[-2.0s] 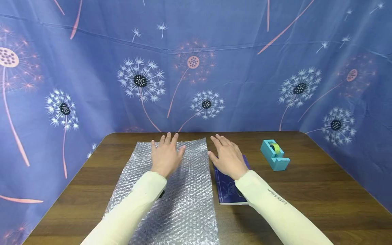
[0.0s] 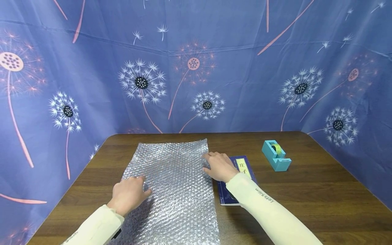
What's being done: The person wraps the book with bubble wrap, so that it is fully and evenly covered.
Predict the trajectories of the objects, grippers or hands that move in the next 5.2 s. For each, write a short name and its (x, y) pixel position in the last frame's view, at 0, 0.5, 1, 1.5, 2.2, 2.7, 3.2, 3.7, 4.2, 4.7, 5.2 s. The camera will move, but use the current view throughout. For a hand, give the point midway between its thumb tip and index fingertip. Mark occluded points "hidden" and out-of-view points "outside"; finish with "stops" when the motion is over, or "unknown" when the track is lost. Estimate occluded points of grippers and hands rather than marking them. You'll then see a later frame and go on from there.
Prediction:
clear bubble wrap sheet: (171, 191) (170, 188) (169, 185) (170, 182) stops
left hand: (151, 188) (152, 203) (152, 201) (153, 197) (154, 192) (154, 190) (154, 189) (166, 182) (189, 173) (209, 169) (218, 176)
right hand: (205, 164) (207, 169) (208, 173) (209, 172) (210, 170) (210, 169) (212, 166) (227, 162) (237, 162) (246, 163) (252, 168)

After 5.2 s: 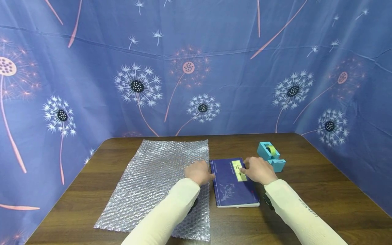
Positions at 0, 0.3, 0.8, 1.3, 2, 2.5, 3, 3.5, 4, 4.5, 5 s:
blue book with yellow label: (233, 182) (233, 182) (233, 182) (233, 182) (234, 181) (233, 179) (232, 176) (232, 176) (233, 176) (229, 174) (222, 172)
left hand: (214, 178) (215, 178) (218, 181) (222, 184) (222, 178) (223, 179) (223, 176) (222, 176) (220, 172) (218, 172) (210, 169)
right hand: (248, 169) (249, 178) (249, 177) (248, 178) (248, 177) (246, 177) (246, 172) (246, 172) (248, 171) (244, 169) (237, 168)

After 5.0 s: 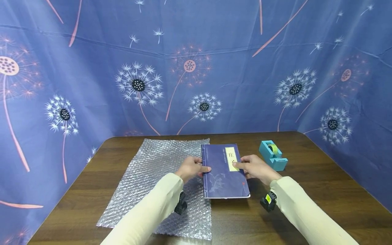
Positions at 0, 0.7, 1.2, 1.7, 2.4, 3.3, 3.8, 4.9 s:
blue book with yellow label: (224, 171) (205, 168) (191, 166) (179, 167) (173, 169) (171, 173) (171, 175) (170, 177)
left hand: (212, 168) (192, 164) (178, 162) (167, 162) (161, 169) (159, 173) stops
right hand: (238, 167) (221, 163) (207, 163) (195, 167) (188, 170) (189, 174) (189, 176) (188, 180)

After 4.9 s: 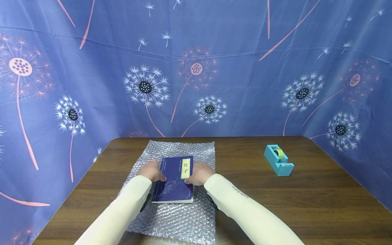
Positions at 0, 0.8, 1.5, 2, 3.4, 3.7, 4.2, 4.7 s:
clear bubble wrap sheet: (173, 185) (175, 185) (185, 185) (195, 185) (208, 185) stops
blue book with yellow label: (175, 179) (177, 179) (187, 179) (196, 180) (208, 181) stops
left hand: (163, 178) (160, 180) (171, 179) (180, 180) (193, 179) (192, 179) (199, 183) (203, 210)
right hand: (193, 183) (195, 182) (207, 184) (217, 186) (230, 187) (230, 180) (234, 191) (245, 207)

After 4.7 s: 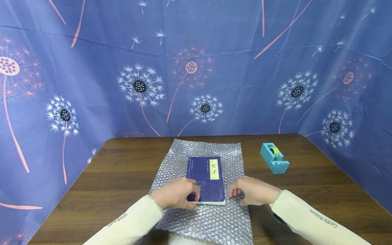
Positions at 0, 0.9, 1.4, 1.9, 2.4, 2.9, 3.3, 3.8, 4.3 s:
clear bubble wrap sheet: (203, 184) (202, 185) (202, 184) (200, 180) stops
left hand: (199, 210) (201, 229) (196, 226) (203, 204) (202, 196) (204, 191) (203, 196) (215, 194) (222, 192)
right hand: (241, 205) (244, 213) (240, 207) (238, 196) (240, 195) (238, 195) (233, 191) (229, 185) (227, 191)

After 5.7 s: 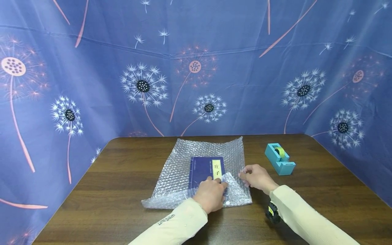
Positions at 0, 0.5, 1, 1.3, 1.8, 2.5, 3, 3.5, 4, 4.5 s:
clear bubble wrap sheet: (202, 177) (198, 177) (196, 176) stops
left hand: (229, 195) (230, 194) (224, 196) (219, 197) (222, 193) (226, 197) (225, 197) (225, 195) (212, 189) (177, 190)
right hand: (245, 178) (234, 174) (225, 175) (222, 180) (225, 185) (222, 183) stops

